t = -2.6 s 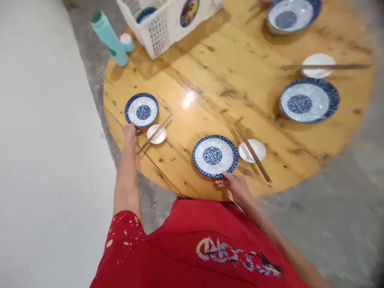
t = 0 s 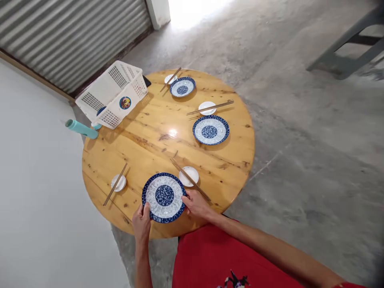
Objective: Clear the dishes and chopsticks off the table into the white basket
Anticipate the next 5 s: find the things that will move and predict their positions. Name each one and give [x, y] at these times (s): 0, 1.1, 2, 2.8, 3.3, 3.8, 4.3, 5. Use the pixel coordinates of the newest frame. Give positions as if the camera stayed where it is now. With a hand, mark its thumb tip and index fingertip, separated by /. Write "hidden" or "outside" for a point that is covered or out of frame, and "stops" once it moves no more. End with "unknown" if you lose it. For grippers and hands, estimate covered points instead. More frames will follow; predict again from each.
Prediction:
blue and white patterned plate: [164, 197] [216, 128] [212, 131] [234, 128] [292, 66] [266, 56] [195, 73] [186, 85]
left hand: [148, 202]/[147, 214] [202, 136]/[204, 143] [202, 139]/[197, 146] [217, 136]/[219, 138] [270, 83]/[270, 86] [250, 69]/[250, 74] [192, 84]/[193, 87] [183, 93]/[186, 99]
right hand: [180, 198]/[185, 202] [232, 125]/[236, 128] [226, 128]/[224, 128] [247, 117]/[256, 124] [310, 50]/[317, 58] [278, 43]/[286, 47] [198, 62]/[204, 62] [187, 79]/[191, 77]

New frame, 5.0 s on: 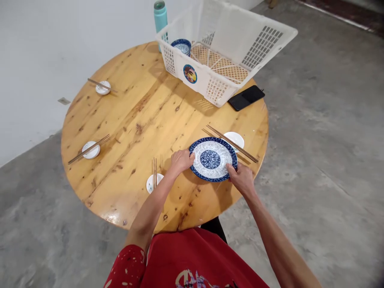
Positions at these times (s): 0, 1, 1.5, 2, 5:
blue and white patterned plate: [212, 159] [206, 159] [212, 181] [319, 187] [213, 87]
left hand: [193, 153]/[188, 156] [192, 152]/[190, 152] [197, 171]/[194, 171] [315, 177]/[303, 179] unknown
right hand: [226, 164]/[230, 171] [220, 161]/[216, 166] [237, 184]/[228, 182] outside/[353, 193] [221, 74]/[222, 74]

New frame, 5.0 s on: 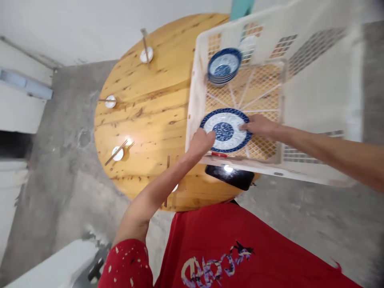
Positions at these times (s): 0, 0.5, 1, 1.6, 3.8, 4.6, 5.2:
pair of wooden chopsticks: [167, 181] [167, 181] [173, 174] [170, 186] [133, 167] [132, 171] [130, 183]

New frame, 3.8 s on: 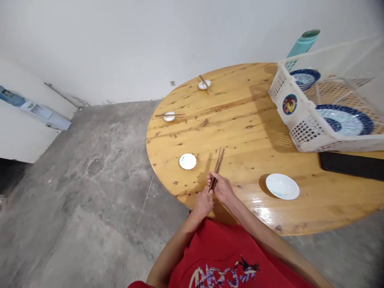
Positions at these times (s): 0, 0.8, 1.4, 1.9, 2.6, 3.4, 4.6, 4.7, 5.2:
pair of wooden chopsticks: [217, 170] [217, 176] [225, 190] [215, 174] [153, 168] [152, 138] [162, 124] [167, 122] [176, 120]
right hand: [210, 173]/[210, 174] [208, 175]/[208, 181] [215, 185]/[216, 191] [203, 174]/[207, 180] [137, 169]/[144, 177] [141, 133]/[144, 140] [159, 113]/[161, 120] [162, 112]/[162, 119] [172, 111]/[174, 116]

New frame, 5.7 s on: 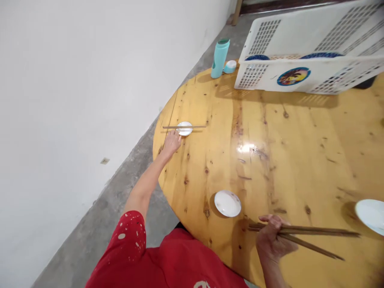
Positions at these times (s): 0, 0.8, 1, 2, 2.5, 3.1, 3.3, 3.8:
pair of wooden chopsticks: [297, 201] [263, 183] [263, 182] [261, 211] [250, 234] [327, 271] outside outside
pair of wooden chopsticks: [184, 126] [234, 165] [236, 178] hidden hidden hidden hidden hidden
small white dish: [184, 129] [184, 129] [184, 129] [184, 129] [184, 129] [185, 126] [194, 134] [229, 198]
left hand: [180, 137]/[179, 135] [227, 172]/[227, 180] [241, 189]/[245, 193] [214, 196]/[220, 197] [186, 151]/[190, 155] [180, 130]/[183, 131] [188, 136]/[189, 142] [219, 191]/[216, 198]

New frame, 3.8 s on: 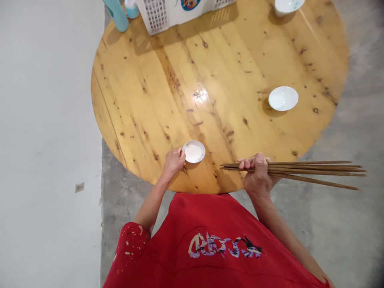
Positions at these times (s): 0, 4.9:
small white dish: [193, 151] outside
left hand: [183, 151]/[184, 158] outside/[285, 10]

